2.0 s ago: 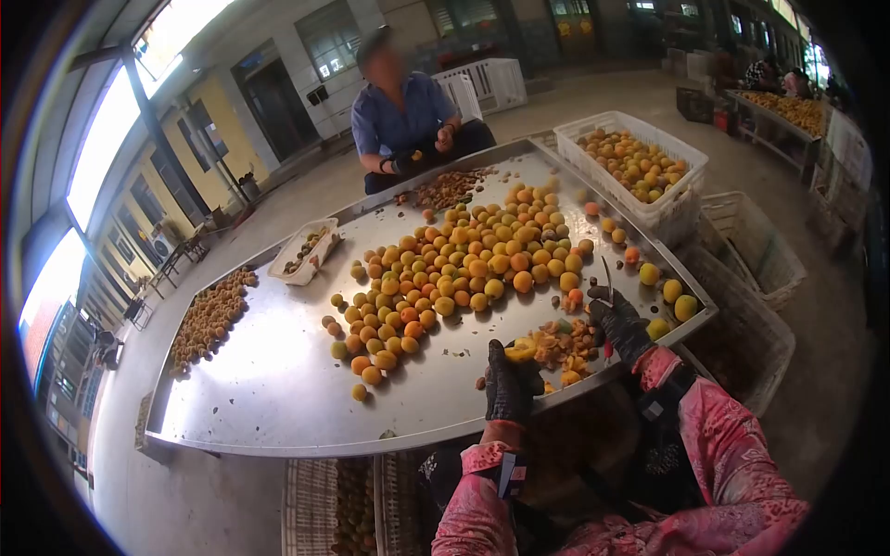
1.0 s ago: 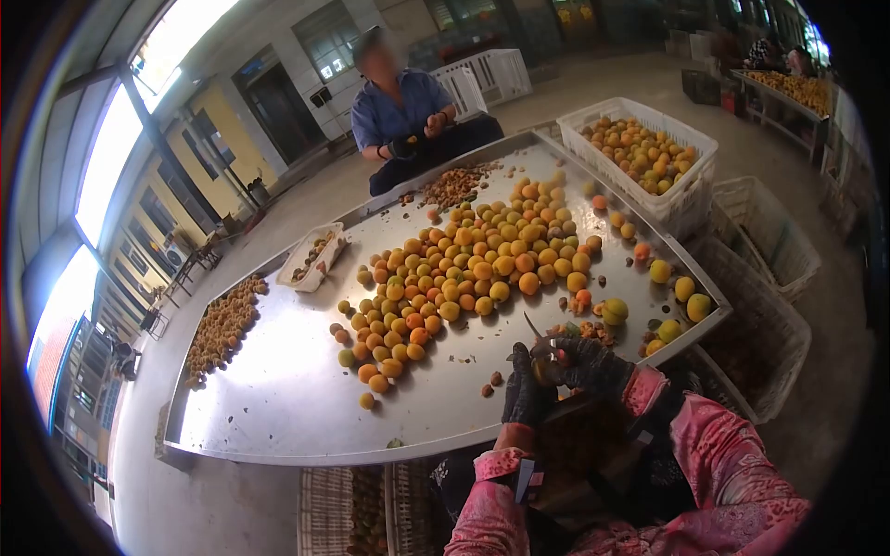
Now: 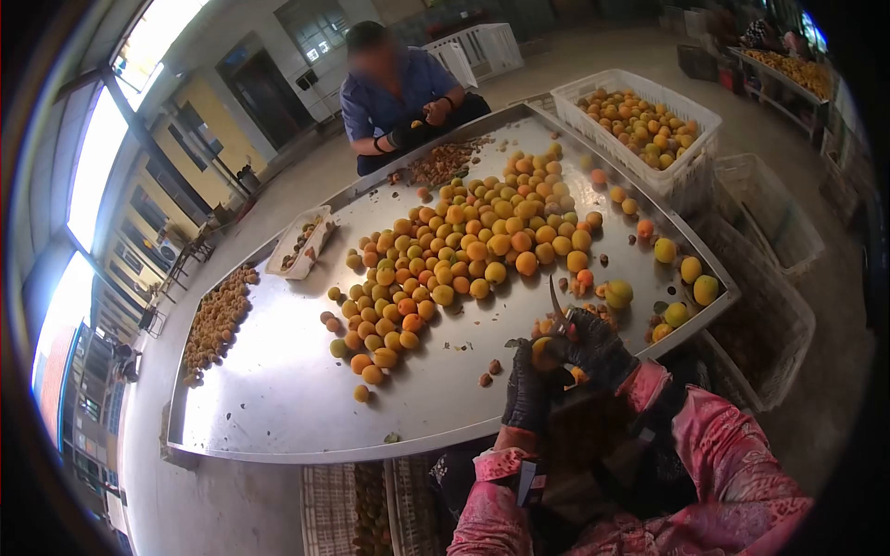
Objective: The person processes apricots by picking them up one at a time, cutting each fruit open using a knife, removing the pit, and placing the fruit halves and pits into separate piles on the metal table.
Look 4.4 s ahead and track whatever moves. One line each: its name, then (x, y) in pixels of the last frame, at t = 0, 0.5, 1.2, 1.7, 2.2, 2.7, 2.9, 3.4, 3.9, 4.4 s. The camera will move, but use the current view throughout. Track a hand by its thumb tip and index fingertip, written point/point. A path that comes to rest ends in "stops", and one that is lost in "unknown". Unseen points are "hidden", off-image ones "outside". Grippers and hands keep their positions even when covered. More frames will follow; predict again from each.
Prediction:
curved knife with red handle: (562, 320) (604, 284) (561, 270) (591, 249) (594, 254) (576, 309) (584, 294) (598, 281) (595, 259) (577, 270)
yellow apricot: (547, 353) (542, 353) (545, 344) (540, 332) (540, 333) (532, 342) (534, 338) (540, 336) (551, 342) (560, 356)
left hand: (523, 339)/(552, 344) (516, 340)/(545, 344) (551, 344)/(551, 340) (529, 319)/(544, 318) (514, 320)/(542, 316) (539, 349)/(521, 323) (528, 332)/(529, 326) (524, 327)/(537, 324) (558, 347)/(538, 322) (562, 351)/(555, 339)
right hand: (548, 348)/(552, 329) (581, 298)/(573, 289) (552, 283)/(546, 275) (569, 256)/(568, 244) (570, 255)/(565, 247) (541, 313)/(540, 291) (552, 299)/(551, 283) (554, 290)/(555, 269) (566, 271)/(563, 261) (545, 304)/(545, 293)

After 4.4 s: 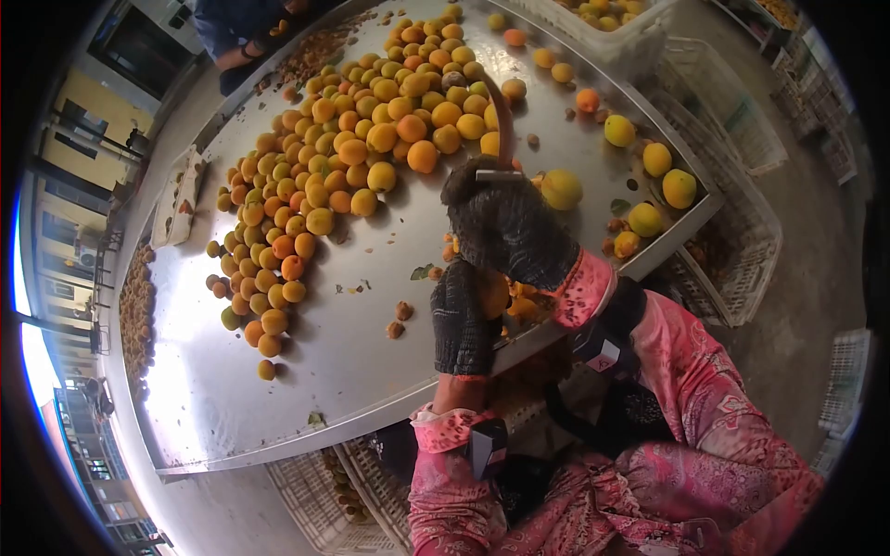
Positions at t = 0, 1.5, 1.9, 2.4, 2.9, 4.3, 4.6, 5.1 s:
curved knife with red handle: (502, 170) (500, 163) (519, 180) (534, 189) (549, 174) (516, 205) (543, 168) (507, 161)
yellow apricot: (491, 292) (501, 306) (480, 294) (477, 278) (490, 288) (477, 286) (488, 294) (495, 297)
left hand: (492, 283)/(480, 269) (514, 308)/(491, 264) (483, 277)/(472, 261) (438, 264)/(479, 248) (494, 286)/(493, 263) (485, 277)/(468, 254) (458, 267)/(491, 256) (510, 291)/(484, 255)
right hand: (454, 230)/(452, 213) (475, 187)/(467, 180) (463, 233)/(464, 207) (475, 205)/(470, 189) (495, 197)/(481, 180) (470, 219)/(462, 208) (497, 193)/(488, 181) (479, 189)/(465, 187)

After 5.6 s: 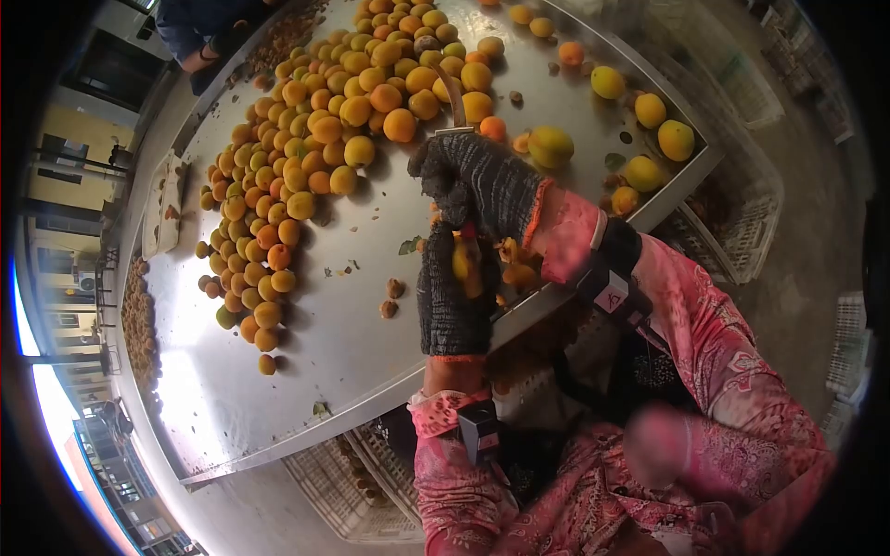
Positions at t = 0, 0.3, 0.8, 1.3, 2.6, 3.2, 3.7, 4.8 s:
curved knife with red handle: (458, 129) (494, 138) (499, 161) (527, 110) (531, 114) (524, 128) (484, 180) (530, 126)
yellow apricot: (467, 264) (450, 259) (446, 256) (464, 249) (458, 246) (466, 254) (481, 270) (465, 245)
left hand: (461, 243)/(454, 228) (447, 242)/(439, 231) (442, 243)/(434, 226) (449, 228)/(471, 232) (425, 231)/(454, 217) (424, 235)/(462, 220) (502, 247)/(482, 216) (474, 240)/(451, 225)
right hand: (432, 155)/(421, 170) (444, 173)/(436, 166) (437, 193)/(432, 177) (476, 128)/(460, 128) (474, 140)/(465, 131) (461, 170)/(449, 153) (428, 207)/(419, 202) (473, 153)/(466, 143)

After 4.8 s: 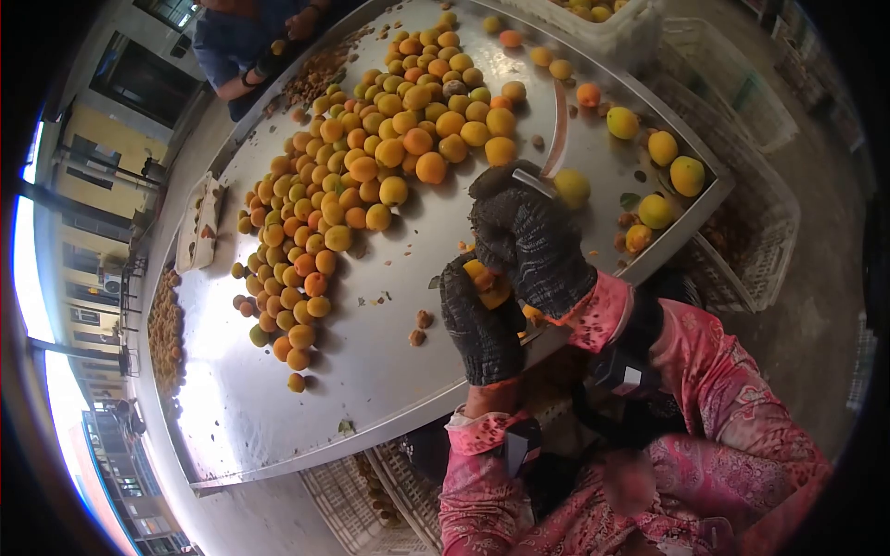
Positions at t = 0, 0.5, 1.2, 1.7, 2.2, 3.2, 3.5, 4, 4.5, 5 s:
curved knife with red handle: (541, 179) (552, 166) (466, 277) (468, 292) (457, 286) (455, 299) (456, 298) (461, 281) (498, 227) (517, 223)
yellow apricot: (487, 282) (474, 278) (449, 305) (463, 311) (462, 319) (460, 320) (438, 294) (436, 296) (482, 303) (463, 296)
apricot pit with clinging flesh: hidden (473, 276) (457, 296) hidden hidden hidden hidden hidden (467, 244) (485, 260)
left hand: (495, 278)/(475, 264) (454, 276)/(466, 255) (420, 295)/(442, 275) (451, 294)/(460, 275) (476, 310)/(433, 289) (488, 313)/(455, 295) (489, 316)/(469, 293) (479, 320)/(443, 294) (493, 308)/(471, 285) (468, 301)/(463, 271)
right hand: (492, 205)/(487, 195) (497, 193)/(490, 182) (466, 314)/(441, 273) (467, 311)/(449, 281) (459, 309)/(438, 285) (464, 319)/(447, 291) (465, 314)/(450, 284) (457, 306)/(443, 280) (476, 224)/(467, 242) (510, 247)/(501, 242)

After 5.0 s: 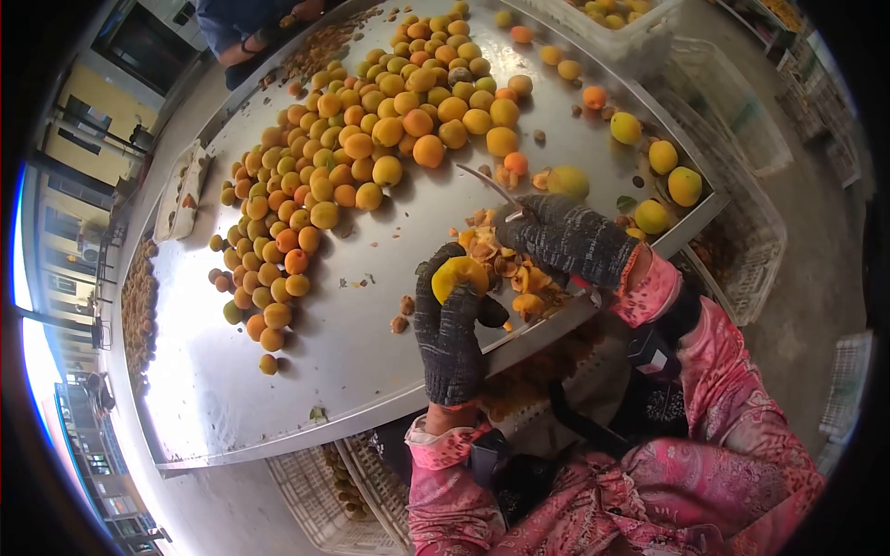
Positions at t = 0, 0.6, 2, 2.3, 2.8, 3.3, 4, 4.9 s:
curved knife with red handle: (519, 211) (552, 197) (600, 155) (610, 153) (607, 141) (507, 219) (479, 243) (479, 235)
yellow apricot: (459, 281) (525, 378) hidden hidden hidden hidden hidden hidden
orange-yellow apricot: (502, 142) (502, 142) (502, 142) (501, 139) (493, 138) (443, 230) (434, 241) (464, 245)
left hand: (466, 286)/(459, 255) (532, 382)/(523, 346) (673, 263)/(653, 221) (524, 136)/(487, 145) (524, 143)/(497, 117) (448, 241)/(427, 198) (444, 261)/(428, 214) (470, 251)/(463, 218)
right hand: (510, 235)/(500, 230) (546, 222)/(542, 192) (602, 188)/(601, 163) (610, 179)/(613, 154) (609, 175)/(611, 150) (529, 270)/(509, 239) (509, 291)/(487, 264) (517, 293)/(486, 266)

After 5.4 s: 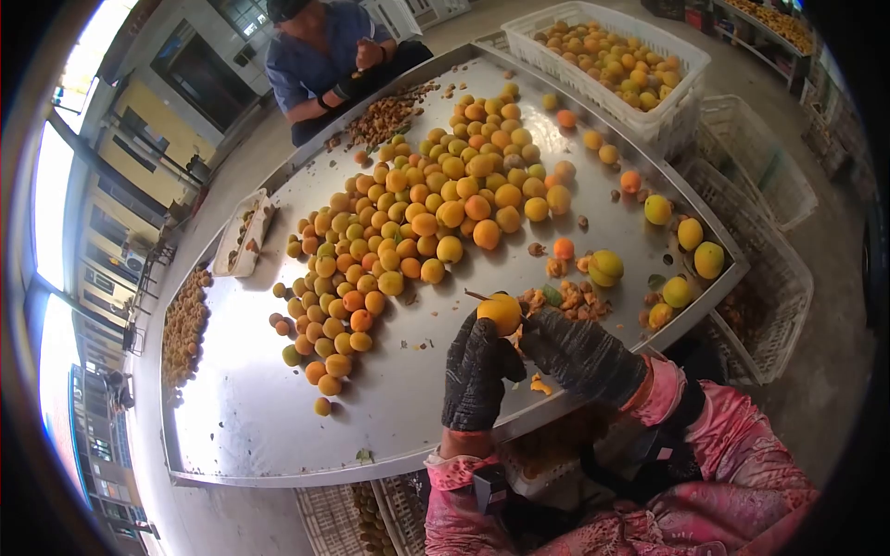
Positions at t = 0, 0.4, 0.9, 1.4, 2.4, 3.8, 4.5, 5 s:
curved knife with red handle: (512, 309) (517, 302) (510, 316) (520, 313) (499, 323) (540, 304) (551, 301) (554, 342)
orange-yellow apricot: (498, 314) (502, 306) (486, 307) (504, 311) (483, 317) (458, 322) (481, 336) (482, 331)
orange apricot half: hidden hidden hidden hidden hidden hidden (531, 323) (554, 378)
left hand: (501, 326)/(497, 306) (505, 320)/(507, 310) (478, 314)/(495, 305) (498, 321)/(505, 313) (472, 313)/(491, 312) (462, 317)/(470, 317) (455, 326)/(495, 321) (454, 322)/(484, 306)
right hand: (544, 358)/(523, 332) (539, 354)/(525, 323) (530, 358)/(521, 333) (535, 361)/(521, 334) (523, 361)/(514, 330) (530, 353)/(522, 333) (529, 341)/(523, 302) (565, 373)/(538, 352)

